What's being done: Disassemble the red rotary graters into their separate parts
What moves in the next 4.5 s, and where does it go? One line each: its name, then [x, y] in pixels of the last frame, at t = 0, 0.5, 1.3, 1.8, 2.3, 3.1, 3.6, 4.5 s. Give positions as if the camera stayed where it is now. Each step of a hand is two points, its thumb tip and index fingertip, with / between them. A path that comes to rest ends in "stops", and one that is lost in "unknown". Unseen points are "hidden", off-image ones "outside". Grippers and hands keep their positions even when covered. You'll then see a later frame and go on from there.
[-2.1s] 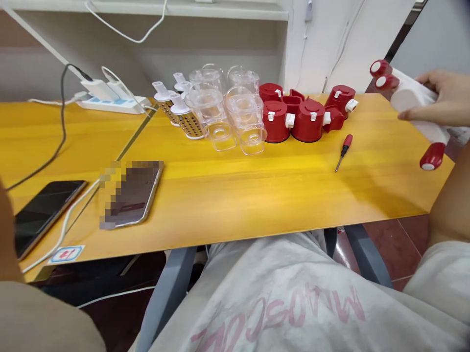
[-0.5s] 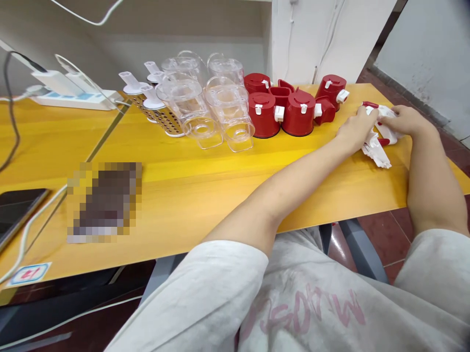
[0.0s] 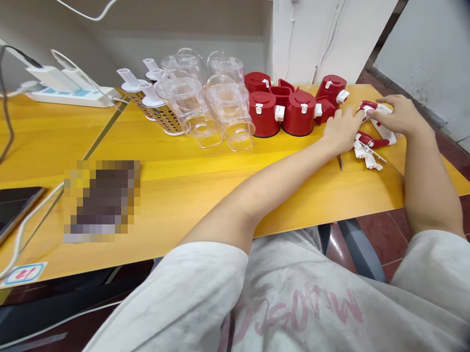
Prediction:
red and black screwdriver: [339, 159] [321, 162] [297, 166] [291, 152] [287, 155] [279, 110] outside hidden
clear plastic grater housing: [231, 114] [231, 114] [231, 114] [232, 112] [243, 131] [236, 145] [241, 142] [254, 145]
left hand: [351, 129]/[361, 114] [333, 143]/[338, 128] [284, 160]/[288, 141] [244, 124]/[222, 95] [259, 138]/[243, 125] [234, 158]/[245, 112] [250, 159]/[240, 109] [271, 156]/[243, 108]

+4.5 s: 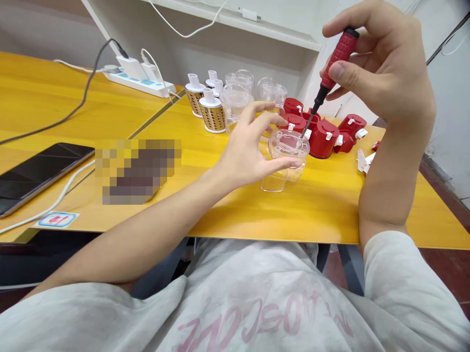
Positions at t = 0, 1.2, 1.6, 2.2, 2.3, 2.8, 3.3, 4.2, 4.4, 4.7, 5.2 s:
red and black screwdriver: [325, 86] [322, 87] [321, 85] [321, 86] [321, 86] [326, 88] [326, 87] [321, 98] [321, 98] [325, 88] [325, 88]
left hand: [303, 168]/[287, 127] [267, 131]/[273, 135] [267, 131]/[272, 135] [269, 136]/[272, 134] stops
right hand: [325, 73]/[323, 34] [321, 71]/[324, 50] [316, 68]/[325, 50] [323, 63]/[323, 50] [319, 52]/[330, 53] [323, 50]/[318, 55] [324, 45]/[321, 51] outside/[342, 45] outside/[342, 46] [317, 34]/[317, 54] [315, 65]/[328, 36]

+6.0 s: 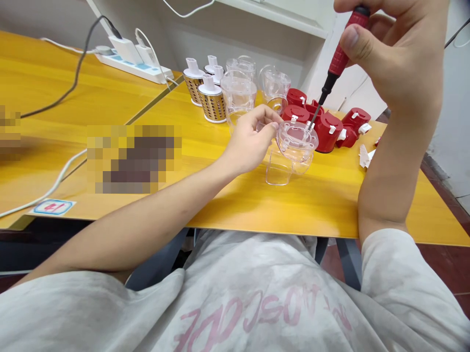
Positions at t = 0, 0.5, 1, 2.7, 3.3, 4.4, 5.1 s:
left hand: [275, 127]/[277, 127] [276, 117]/[277, 126] [276, 121]/[277, 126] [276, 127]/[277, 126] stops
right hand: [339, 33]/[334, 7] [343, 52]/outside [337, 55]/outside [328, 66]/[340, 8] [347, 62]/outside [346, 65]/outside unknown

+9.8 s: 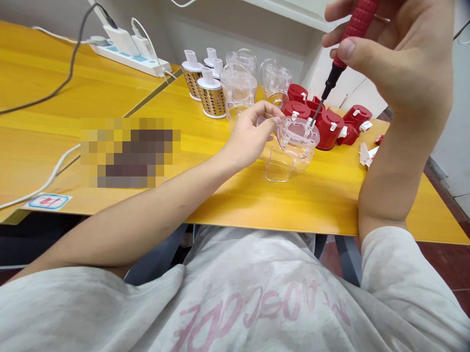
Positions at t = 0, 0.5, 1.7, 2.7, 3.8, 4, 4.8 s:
right hand: [339, 58]/outside [357, 70]/outside [343, 56]/outside [365, 56]/outside [369, 62]/outside [335, 57]/outside [332, 52]/outside

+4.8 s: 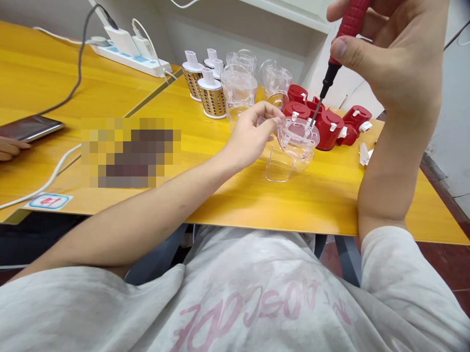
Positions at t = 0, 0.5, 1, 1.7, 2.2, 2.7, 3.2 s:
right hand: [331, 53]/outside [336, 53]/outside [343, 54]/outside [331, 62]/outside [346, 64]/outside stops

